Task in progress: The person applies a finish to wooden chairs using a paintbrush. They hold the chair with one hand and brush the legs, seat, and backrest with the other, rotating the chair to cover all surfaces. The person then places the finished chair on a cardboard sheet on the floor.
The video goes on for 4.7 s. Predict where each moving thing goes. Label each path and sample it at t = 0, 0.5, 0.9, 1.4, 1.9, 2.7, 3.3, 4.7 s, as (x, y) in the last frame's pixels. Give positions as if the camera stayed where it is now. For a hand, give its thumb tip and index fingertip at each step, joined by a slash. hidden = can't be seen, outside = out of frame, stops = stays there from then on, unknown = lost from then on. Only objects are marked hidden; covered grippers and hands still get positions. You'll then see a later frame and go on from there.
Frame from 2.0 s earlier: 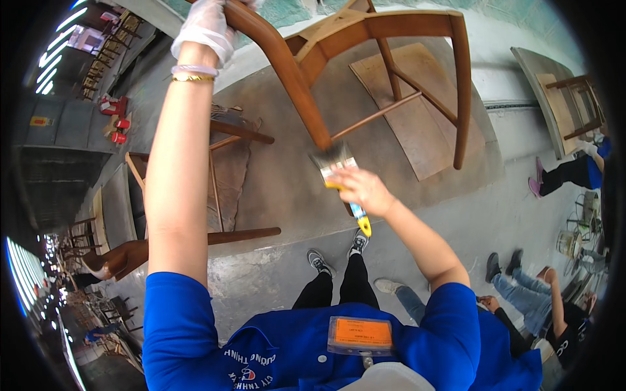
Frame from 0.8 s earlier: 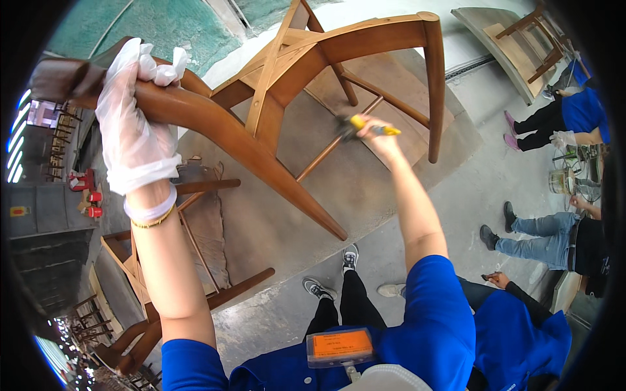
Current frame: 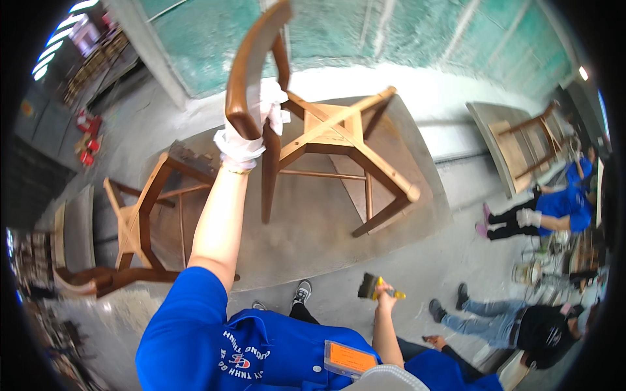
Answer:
yellow-handled paintbrush: (379, 288) (363, 278) (274, 246) (136, 328) (105, 320) (211, 293) (263, 287) (221, 269)
wooden chair frame: (328, 132) (331, 121) (381, 142) stops
wooden chair frame: (137, 227) (137, 227) (137, 227) (145, 232) (160, 230) (160, 230) (163, 227) (155, 169)
left hand: (272, 89)/(278, 88) (257, 125)/(247, 121) (187, 305)/(188, 307) (113, 261)/(114, 255) (124, 274)/(119, 257) (147, 313)/(150, 319) (126, 265)/(123, 253) (109, 160)/(112, 170)
right hand: (377, 285)/(380, 285) (361, 277)/(366, 275) (274, 248)/(278, 248) (137, 326)/(135, 332) (105, 316)/(103, 319) (211, 279)/(218, 283) (262, 283)/(265, 283) (218, 275)/(214, 275)

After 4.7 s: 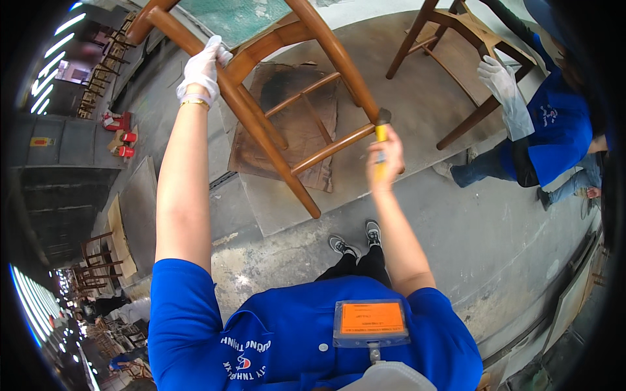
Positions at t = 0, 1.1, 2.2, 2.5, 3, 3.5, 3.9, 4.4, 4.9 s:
yellow-handled paintbrush: (380, 142) (421, 156) (306, 186) (330, 226) (319, 59) (324, 42) (436, 70) (451, 100) (446, 120)
wooden chair frame: (269, 59) (285, 50) (297, 62) (314, 72) (301, 50) (286, 43) (292, 45) (235, 85) (262, 90)
left hand: (219, 39)/(223, 51) (232, 39)/(237, 58) (246, 38)/(246, 45) (256, 36)/(259, 39) (249, 19)/(252, 30) (230, 15)/(236, 29) (202, 14)/(214, 25) (171, 72)/(186, 79) (320, 5)/(313, 15)
right hand: (375, 151)/(372, 150) (421, 144)/(427, 144) (312, 204)/(310, 200) (330, 232)/(326, 231) (317, 64)/(312, 66) (327, 51)/(325, 54) (428, 73)/(426, 80) (446, 96)/(451, 97) (443, 118)/(448, 118)

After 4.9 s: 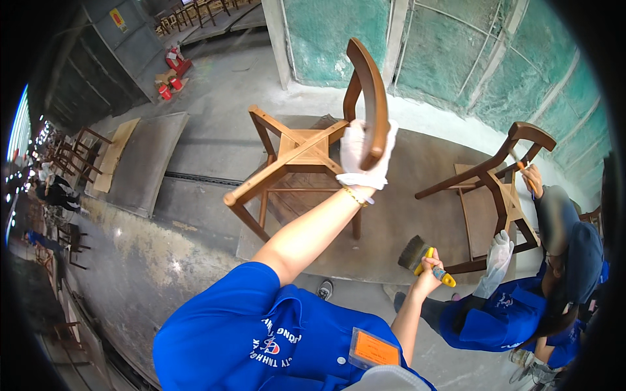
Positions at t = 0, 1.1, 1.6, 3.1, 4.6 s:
yellow-handled paintbrush: (424, 260) (361, 147) (356, 236) (333, 133) (256, 266)
wooden chair frame: (305, 152) (295, 151) (290, 123) (281, 123) (283, 158)
left hand: (391, 126)/(381, 129) (247, 188)/(240, 186) (238, 127)/(231, 127) (234, 127)/(233, 132) (252, 116)/(257, 108)
right hand: (424, 257)/(427, 260) (357, 162)/(358, 164) (354, 246)/(352, 244) (327, 144)/(324, 144) (252, 270)/(251, 269)

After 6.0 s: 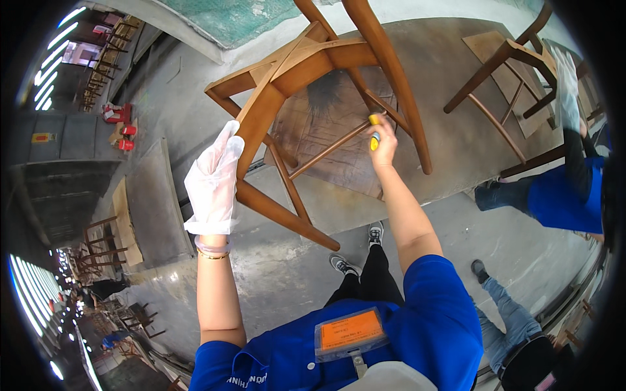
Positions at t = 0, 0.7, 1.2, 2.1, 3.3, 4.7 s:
yellow-handled paintbrush: (375, 127) (381, 178) (440, 242) (436, 234) (452, 200) (335, 212)
wooden chair frame: (293, 73) (314, 81) (325, 88) (311, 75) (310, 69) (312, 66)
left hand: (237, 143)/(233, 136) (311, 147)/(314, 161) (339, 138)/(342, 144) (297, 172)/(275, 161) (217, 92)/(209, 88) (231, 77)/(234, 71)
right hand: (366, 133)/(364, 132) (383, 184)/(381, 186) (439, 239)/(437, 237) (434, 232)/(432, 230) (456, 185)/(459, 185) (345, 220)/(343, 223)

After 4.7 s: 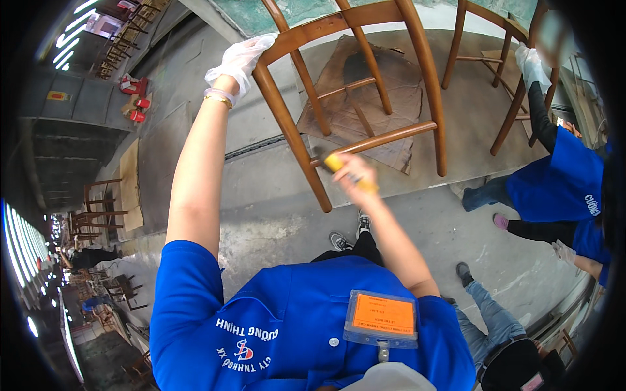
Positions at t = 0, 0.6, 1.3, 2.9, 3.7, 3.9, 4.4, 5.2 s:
yellow-handled paintbrush: (337, 166) (300, 93) (304, 130) (362, 204) outside outside outside (408, 6)
wooden chair frame: (333, 44) (331, 49) (329, 62) (375, 88) (396, 62) (410, 51) (393, 48) (393, 39)
left hand: (269, 40)/(271, 39) (249, 26)/(276, 37) (244, 12)/(279, 21) (314, 47)/(317, 38) (365, 133)/(350, 118) (364, 136)/(350, 123) (363, 124)/(347, 112) (360, 113)/(345, 101)
right hand: (345, 175)/(344, 177) (306, 108)/(302, 110) (308, 150)/(305, 146) (366, 202)/(371, 202) outside outside outside (414, 13)/(404, 12)

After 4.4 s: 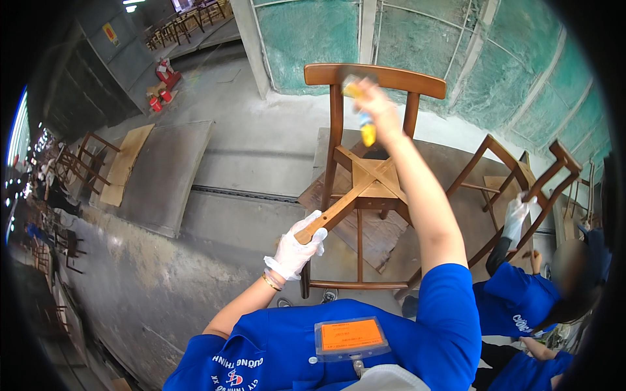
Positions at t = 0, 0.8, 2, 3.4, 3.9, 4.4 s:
yellow-handled paintbrush: (360, 100) (413, 134) (386, 167) (378, 301) (368, 292) (246, 254)
wooden chair frame: (374, 181) (378, 172) (395, 153) (416, 161) (424, 167) (424, 167)
left hand: (325, 233)/(319, 216) (326, 223)/(321, 207) (349, 150)/(343, 145) (400, 188)/(394, 193) (399, 219)/(385, 195) (177, 303)/(182, 300)
right hand: (359, 109)/(356, 93) (415, 142)/(408, 139) (384, 176)/(383, 177) (377, 305)/(382, 304) (366, 295)/(369, 292) (246, 254)/(245, 249)

